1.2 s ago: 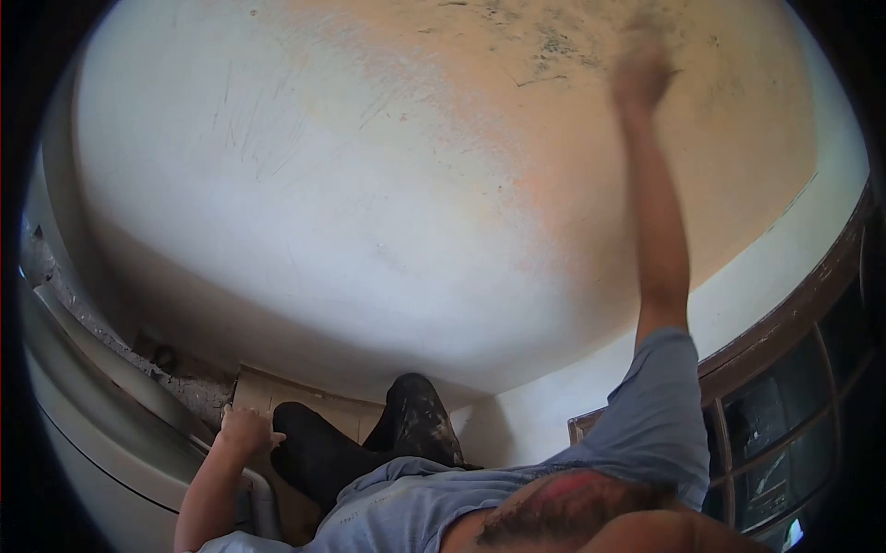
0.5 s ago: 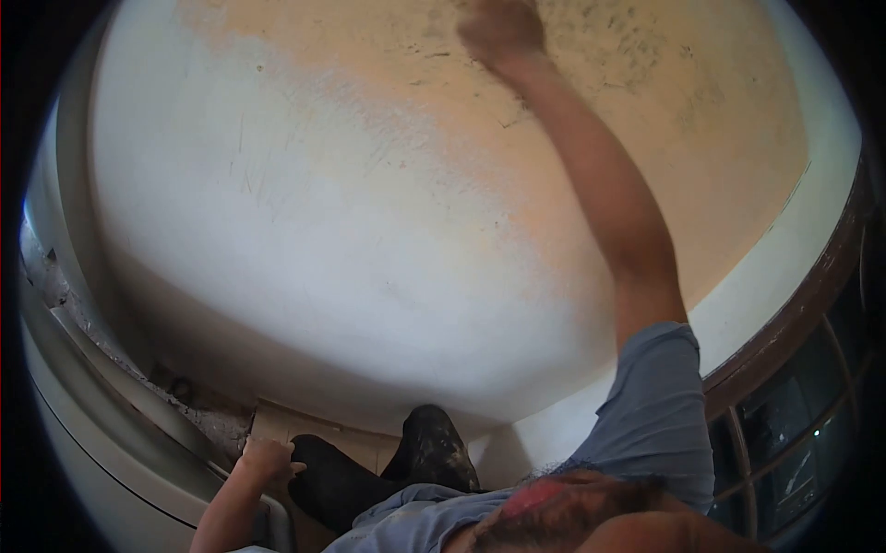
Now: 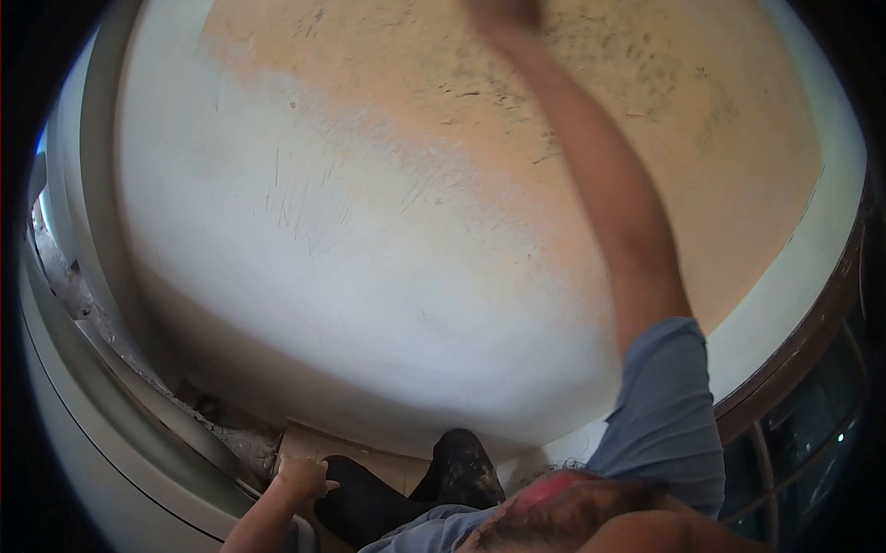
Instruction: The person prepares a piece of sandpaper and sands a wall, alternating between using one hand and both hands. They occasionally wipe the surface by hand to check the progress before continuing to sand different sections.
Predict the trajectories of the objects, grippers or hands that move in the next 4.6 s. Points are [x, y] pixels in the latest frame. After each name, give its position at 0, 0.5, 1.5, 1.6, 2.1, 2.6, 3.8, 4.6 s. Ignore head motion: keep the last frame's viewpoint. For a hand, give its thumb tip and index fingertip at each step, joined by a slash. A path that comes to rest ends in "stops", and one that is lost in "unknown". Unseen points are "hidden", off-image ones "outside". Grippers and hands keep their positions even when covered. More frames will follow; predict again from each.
small piece of sandpaper: [655, 17] [664, 1] [457, 71] [562, 36] [561, 150] [644, 207] [655, 176] [726, 111]
right hand: outside outside [467, 82]/[435, 57] [556, 58]/[537, 43] [557, 169]/[537, 153] [639, 204]/[643, 175] [647, 185]/[641, 165] [717, 108]/[715, 96]

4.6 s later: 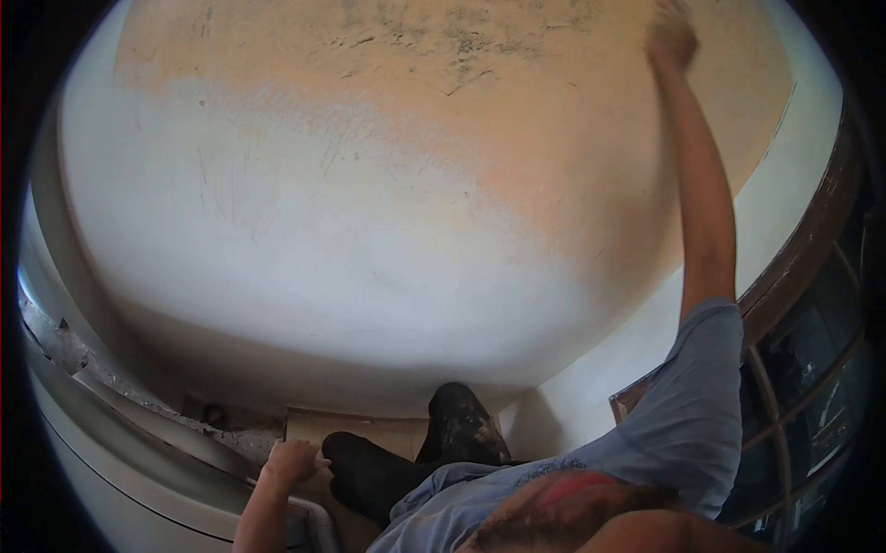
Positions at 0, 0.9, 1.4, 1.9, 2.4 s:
small piece of sandpaper: [671, 18] [452, 87] [572, 190] [650, 190] [657, 194]
left hand: [330, 464]/[314, 455] [337, 467]/[325, 455] [341, 444]/[343, 414] [522, 213]/[539, 167] [554, 200]/[561, 160]
right hand: [660, 15]/[656, 4] [472, 94]/[457, 89] [574, 192]/[568, 170] [640, 206]/[639, 183] [652, 200]/[657, 181]

